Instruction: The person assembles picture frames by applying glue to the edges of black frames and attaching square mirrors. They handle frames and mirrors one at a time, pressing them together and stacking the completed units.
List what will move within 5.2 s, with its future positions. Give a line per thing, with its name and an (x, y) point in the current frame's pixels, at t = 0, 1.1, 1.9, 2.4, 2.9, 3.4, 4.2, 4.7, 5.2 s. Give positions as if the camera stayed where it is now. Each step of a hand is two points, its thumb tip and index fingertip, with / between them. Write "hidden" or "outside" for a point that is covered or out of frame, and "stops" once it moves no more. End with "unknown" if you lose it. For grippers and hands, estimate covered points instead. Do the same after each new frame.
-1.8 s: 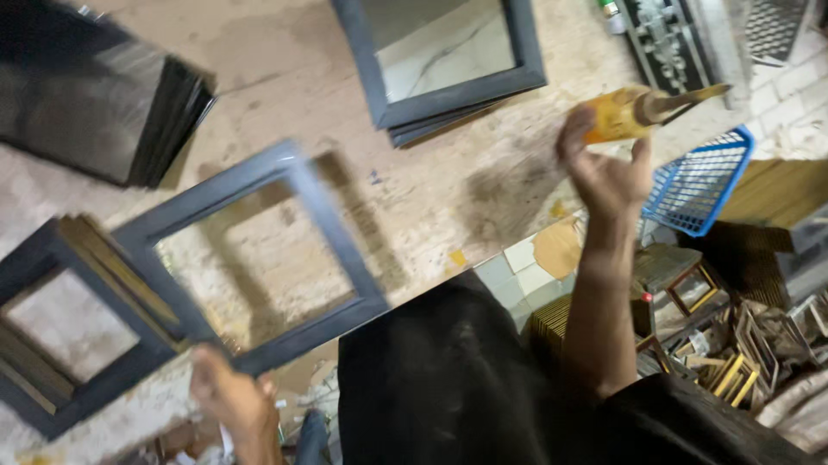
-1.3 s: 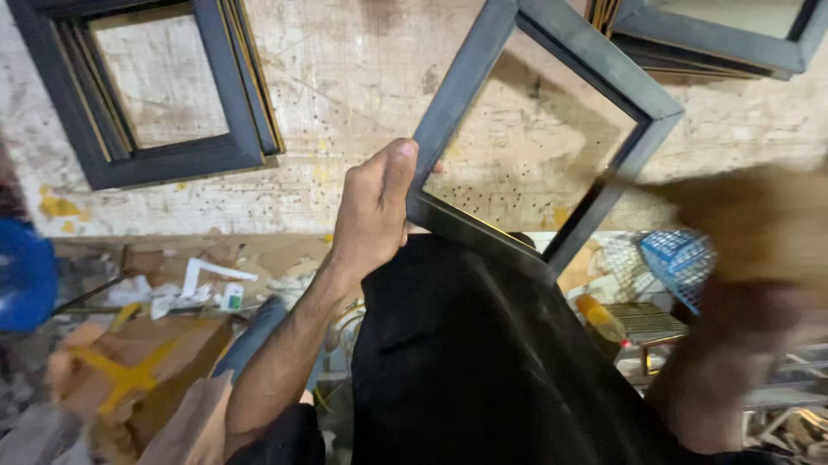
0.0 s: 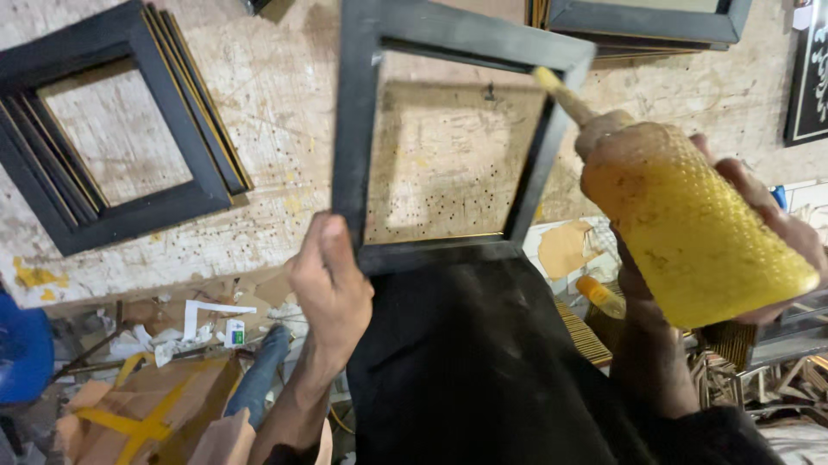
yellow glue bottle: (686, 226) (642, 193) (701, 124) stops
black square picture frame: (453, 142) (338, 142) (420, 134) (420, 134) (420, 134) (420, 134) (429, 131) (421, 131) outside
square mirror: hidden hidden hidden hidden (463, 95) (488, 137) (430, 130) (426, 129) outside
stack of square mirrors: outside outside outside outside (302, 102) outside outside stops
left hand: (333, 221)/(355, 237) (293, 239)/(282, 235) outside (327, 96)/(329, 80) (286, 168)/(294, 172) outside (385, 169)/(359, 128) (370, 170)/(340, 142) (478, 14)/outside
right hand: (649, 271)/(719, 193) (662, 215)/(611, 183) (616, 190)/(595, 170) (547, 159)/(510, 135) (498, 159)/(491, 159) (528, 172)/(565, 118) (475, 156)/(496, 104) (478, 159)/(516, 102) (665, 12)/outside

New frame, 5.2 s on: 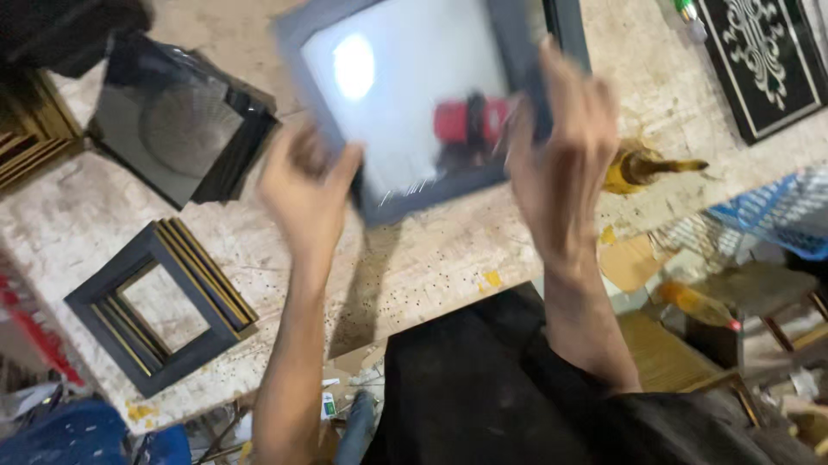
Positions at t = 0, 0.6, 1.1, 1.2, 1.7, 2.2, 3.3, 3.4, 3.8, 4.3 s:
yellow glue bottle: (626, 167) (626, 167) (626, 167) (631, 145) (488, 315) (390, 346) (468, 368) (474, 387) outside (634, 181)
black square picture frame: (408, 97) (473, 79) stops
black square picture frame: (155, 307) (155, 307) (133, 340) (183, 312) (376, 246) (387, 257) (331, 267) (310, 268) (331, 248) (359, 260)
square mirror: (408, 93) (454, 96) stops
left hand: (358, 148)/(317, 122) (164, 297)/(112, 324) (117, 403)/(113, 414) (154, 382)/(166, 383) (286, 312)/(317, 303) (301, 317)/(329, 314) (283, 372)/(298, 356) (279, 383)/(290, 365) (301, 363)/(286, 356) (312, 315)/(329, 307)
right hand: (518, 88)/(540, 42) (505, 220)/(504, 210) (690, 150)/(606, 129) (695, 117)/(633, 96) (614, 313)/(595, 235) (479, 324)/(469, 235) (522, 375)/(538, 283) (543, 394)/(551, 300) outside/(487, 395) (685, 173)/(612, 160)

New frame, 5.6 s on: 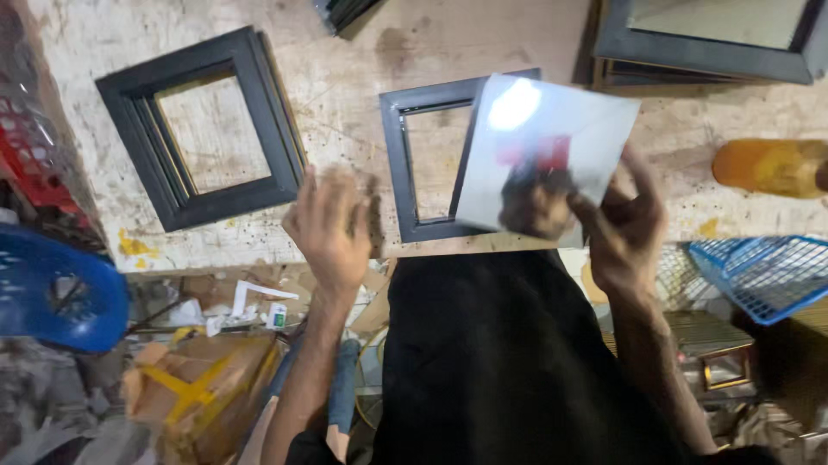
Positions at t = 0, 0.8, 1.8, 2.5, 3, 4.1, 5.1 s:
yellow glue bottle: (771, 168) (771, 168) (771, 168) (771, 168) (771, 168) (757, 173) (673, 231)
black square picture frame: (463, 158) (463, 159) (495, 145) outside stops
black square picture frame: (201, 132) (201, 132) (201, 132) (201, 132) (193, 117) (422, 132) (537, 170)
square mirror: (543, 161) (468, 157) (505, 142) outside stops
left hand: (378, 195)/(365, 168) (412, 186)/(395, 151) (410, 183)/(380, 166) (328, 50)/(291, 19) (257, 146)/(227, 128) (345, 196)/(366, 206) (405, 201)/(421, 168)
right hand: (564, 204)/(591, 157) (510, 181)/(531, 130) (570, 173)/(627, 123) (667, 130)/(680, 120) (586, 180)/(577, 157) (799, 189)/(742, 143) (613, 267)/(652, 182)

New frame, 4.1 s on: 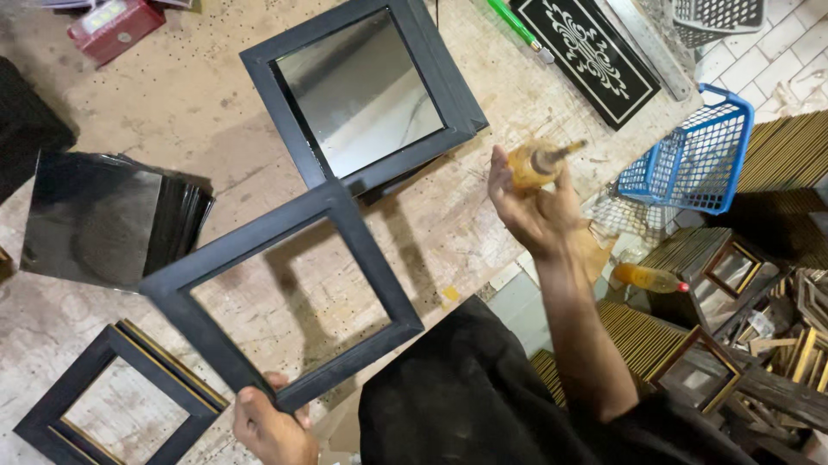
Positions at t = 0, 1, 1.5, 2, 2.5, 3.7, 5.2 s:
yellow glue bottle: (534, 165) (452, 279) (464, 258) (520, 271) (496, 370) (526, 182) (507, 192)
black square picture frame: (287, 297) (339, 301) (348, 303) (326, 294) (223, 336) (316, 294) (316, 289)
left hand: (244, 394)/(279, 380) (269, 380)/(282, 337) (282, 376)/(293, 340) (272, 409)/(275, 370) outside/(242, 428) (225, 320)/(190, 316) (304, 323)/(274, 306)
right hand: (562, 161)/(506, 156) (427, 334)/(415, 258) (431, 298)/(431, 214) (548, 289)/(519, 233) (539, 404)/(494, 327) (530, 171)/(495, 182) (363, 286)/(358, 230)

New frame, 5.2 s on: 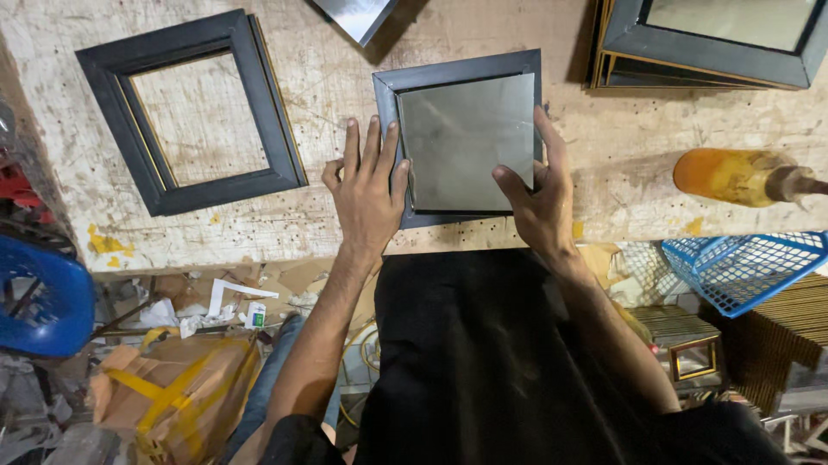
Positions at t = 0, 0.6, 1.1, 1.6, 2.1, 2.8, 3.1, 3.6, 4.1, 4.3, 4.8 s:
yellow glue bottle: (732, 177) (732, 177) (732, 177) (732, 177) (732, 177) (789, 226) (683, 258) (728, 220) (701, 285) (704, 286) (621, 378)
black square picture frame: (461, 139) (452, 137) (592, 36) outside stops
black square picture frame: (189, 114) (189, 114) (189, 114) (189, 114) (146, 125) (509, 166) (561, 164) (554, 175) (518, 147) (513, 142) (509, 117)
square mirror: (467, 143) (457, 137) (617, 33) outside stops
left hand: (405, 163)/(391, 126) (401, 168)/(376, 136) (438, 123)/(407, 93) (435, 31)/outside (115, 190)/(83, 199) (387, 189)/(403, 183) (427, 177)/(442, 172) (437, 189)/(449, 188) (387, 213)/(396, 196) (379, 236)/(376, 201) (401, 277)/(386, 243)
right hand: (499, 169)/(539, 111) (499, 169)/(529, 121) (657, 107)/(717, 66) (717, 90)/(732, 87) (689, 197)/(627, 175) (764, 292)/(808, 204) (634, 282)/(709, 197) (680, 242)/(787, 166) (639, 307)/(717, 229) (704, 331)/(748, 240) (653, 362)/(640, 296)

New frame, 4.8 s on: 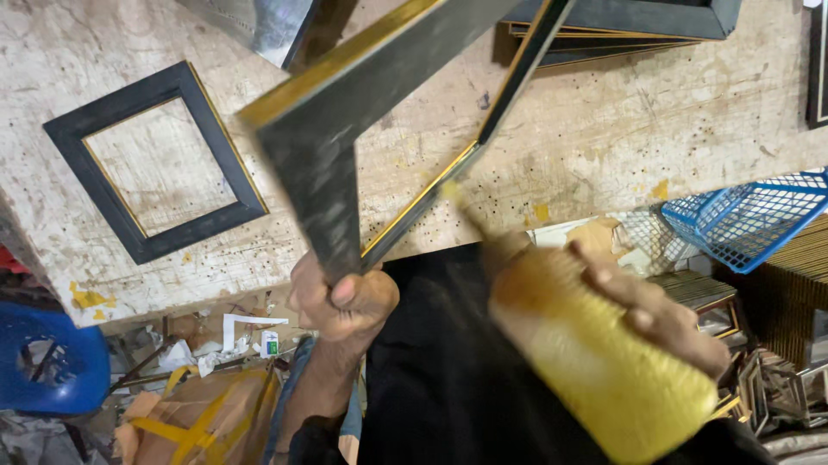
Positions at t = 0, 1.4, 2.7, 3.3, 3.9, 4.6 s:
yellow glue bottle: (595, 349) (708, 109) stops
black square picture frame: (414, 116) (410, 152) (411, 150) (490, 19) outside outside
black square picture frame: (158, 164) (158, 164) (158, 164) (158, 164) (158, 164) (208, 180)
square mirror: hidden outside (410, 150) (496, 17) outside outside
left hand: (347, 283)/(335, 253) (299, 39)/outside (374, 193)/(361, 164) (392, 108)/(315, 42) (254, 122)/(197, 105) (190, 256)/(204, 243)
right hand: (622, 328)/(601, 265) (616, 164)/(573, 159) (457, 178)/(463, 133) (590, 81)/(642, 29) (585, 105)/(591, 96) (734, 171)/(665, 124)

